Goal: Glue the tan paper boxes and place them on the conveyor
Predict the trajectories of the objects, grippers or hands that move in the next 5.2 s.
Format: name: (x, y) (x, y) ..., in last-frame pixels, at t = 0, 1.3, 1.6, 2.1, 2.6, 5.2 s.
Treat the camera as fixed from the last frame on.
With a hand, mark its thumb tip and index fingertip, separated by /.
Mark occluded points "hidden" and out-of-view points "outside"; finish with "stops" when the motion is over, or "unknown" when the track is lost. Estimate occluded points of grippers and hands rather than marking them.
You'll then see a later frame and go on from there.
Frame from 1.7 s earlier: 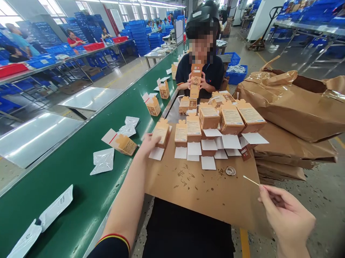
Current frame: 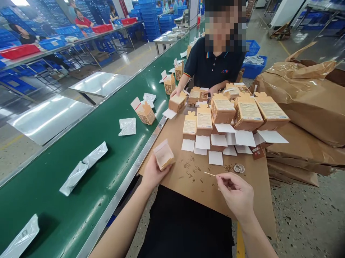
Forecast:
thin glue swab: (210, 174) (246, 173) (244, 170) (181, 166) (199, 169) hidden
tan paper box: (164, 156) (160, 88) stops
tan paper box: (177, 102) (168, 120) (161, 145) (170, 146) (172, 155) (149, 132)
left hand: (169, 164)/(161, 153) (165, 128)/(165, 130) (164, 154)/(162, 146) (175, 159)/(170, 149) (177, 168)/(169, 152) (134, 147)/(133, 122)
right hand: (217, 176)/(216, 181) (253, 175)/(250, 180) (250, 171)/(247, 177) (184, 168)/(184, 173) (206, 171)/(203, 177) unknown

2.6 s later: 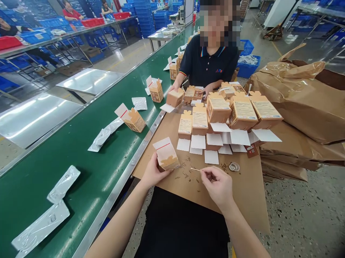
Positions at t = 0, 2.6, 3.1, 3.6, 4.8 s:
thin glue swab: (196, 169) hidden hidden (259, 191) (174, 175)
tan paper box: (168, 156) (142, 131) (182, 147) (172, 159) (157, 156)
left hand: (173, 169)/(165, 152) (128, 149)/(127, 121) (174, 159)/(182, 134) (158, 161)/(169, 148) (163, 160)/(158, 149)

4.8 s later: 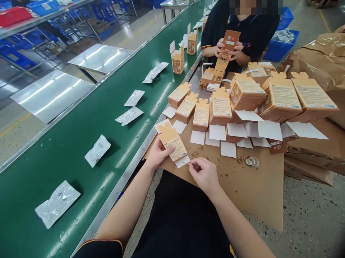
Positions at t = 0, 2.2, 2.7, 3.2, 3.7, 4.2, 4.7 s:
thin glue swab: (186, 163) hidden (278, 187) (261, 166) (213, 164) (201, 162) (221, 179)
tan paper box: (172, 142) (196, 54) stops
tan paper box: hidden (185, 87) (191, 84) (175, 141) (179, 142) (186, 144) (190, 153)
left hand: (175, 147)/(170, 135) (140, 130)/(124, 126) (188, 100)/(178, 87) (165, 140)/(169, 133) (182, 148)/(174, 136) (190, 154)/(179, 141) (193, 163)/(181, 147)

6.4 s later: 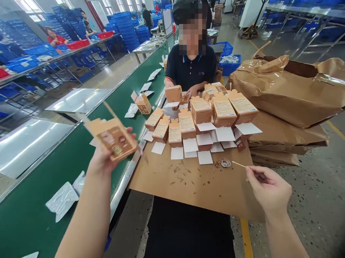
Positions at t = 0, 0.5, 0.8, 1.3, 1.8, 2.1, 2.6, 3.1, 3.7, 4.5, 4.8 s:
thin glue swab: (239, 164) (229, 166) (180, 179) (179, 178) (194, 185) (200, 186) (216, 182) (230, 185) (231, 164) (202, 174) (172, 176)
tan paper box: (153, 138) (153, 163) (156, 160) (156, 163) (158, 172) (99, 171) (103, 159) (130, 114) stops
tan paper box: (154, 119) (154, 119) (154, 119) (154, 119) (154, 119) (154, 119) (154, 119) (154, 119) (136, 146) (156, 158) (155, 158)
right hand: (247, 167)/(246, 171) (233, 168)/(233, 172) (188, 181)/(187, 187) (186, 179)/(185, 185) (202, 186)/(200, 193) (207, 187)/(207, 193) (224, 186)/(225, 190) (238, 190)/(240, 194) (237, 166)/(236, 171) (208, 175)/(208, 179) (176, 177)/(175, 183)

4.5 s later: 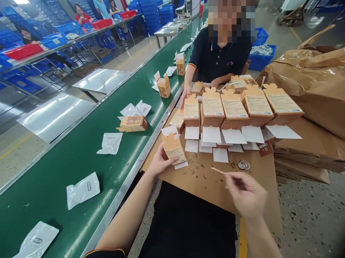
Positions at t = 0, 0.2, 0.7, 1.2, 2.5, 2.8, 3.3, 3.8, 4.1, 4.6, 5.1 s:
thin glue swab: (218, 171) (186, 167) (202, 169) (208, 179) (256, 171) (250, 167) (189, 168) (189, 166) (203, 171) (211, 179) (234, 180)
tan paper box: (174, 147) (173, 146) (175, 153) (147, 155) (146, 117) stops
tan paper box: (177, 120) (177, 120) (177, 120) (177, 120) (179, 121) (163, 130) (173, 146) (171, 149) (176, 157) (127, 151) (128, 136)
left hand: (177, 158)/(171, 144) (177, 156)/(172, 143) (181, 166)/(173, 150) (160, 160)/(146, 150) (179, 121)/(174, 125) (161, 137)/(158, 133) (177, 155)/(172, 144) (180, 161)/(172, 147) (181, 168)/(172, 153) (148, 155)/(132, 150) (131, 152)/(108, 150)
right hand: (226, 173)/(224, 177) (190, 168)/(188, 175) (208, 171)/(205, 177) (215, 180)/(212, 185) (265, 173)/(260, 178) (253, 168)/(251, 174) (195, 171)/(192, 176) (195, 168)/(193, 173) (210, 173)/(207, 178) (218, 181)/(216, 188) (242, 184)/(241, 188)

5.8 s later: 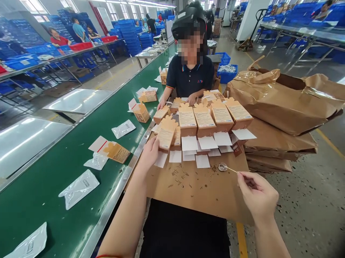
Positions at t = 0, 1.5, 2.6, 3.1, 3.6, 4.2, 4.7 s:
thin glue swab: (231, 170) (174, 186) (197, 186) (204, 182) (227, 185) (240, 181) (225, 169)
tan paper box: (166, 134) (157, 166) (91, 179) (94, 165) (94, 146) stops
tan paper box: hidden hidden hidden (152, 110) (152, 110) (140, 108) (153, 166)
left hand: (158, 141)/(159, 138) (163, 170)/(157, 160) (112, 177)/(91, 177) (117, 168)/(93, 164) (136, 117)/(131, 112) (143, 117)/(135, 113) (157, 173)/(153, 162)
right hand: (238, 173)/(236, 176) (180, 186)/(179, 192) (203, 188)/(205, 192) (211, 185)/(213, 189) (236, 191)/(237, 194) (248, 184)/(247, 189) (229, 169)/(229, 174)

